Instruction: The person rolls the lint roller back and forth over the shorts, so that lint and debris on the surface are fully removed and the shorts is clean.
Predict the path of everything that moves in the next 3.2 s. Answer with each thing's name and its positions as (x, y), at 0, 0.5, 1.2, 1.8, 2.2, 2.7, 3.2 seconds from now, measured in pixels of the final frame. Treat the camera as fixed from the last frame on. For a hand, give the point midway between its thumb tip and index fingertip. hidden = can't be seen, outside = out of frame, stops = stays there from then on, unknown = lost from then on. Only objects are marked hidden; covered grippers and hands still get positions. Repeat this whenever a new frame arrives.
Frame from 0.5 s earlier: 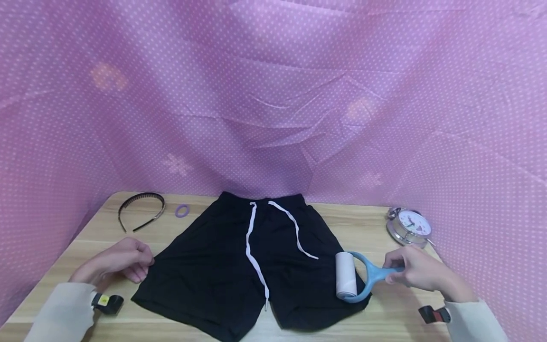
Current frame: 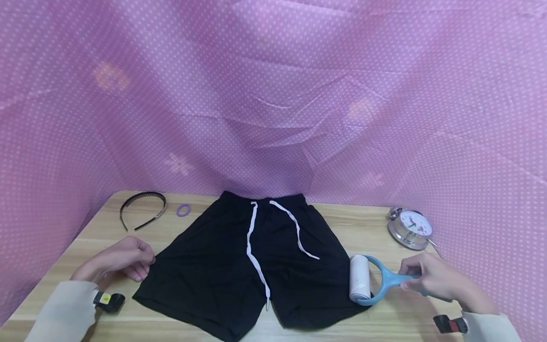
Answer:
blue-handled lint roller: (386, 279) (394, 282) (403, 286) (413, 289) (423, 296) (408, 281) (378, 222)
left hand: (151, 263) (150, 262) (150, 262) (150, 262) (149, 262) (156, 255) (159, 252)
right hand: (395, 283) (401, 287) (412, 290) (421, 295) (431, 303) (419, 287) (381, 231)

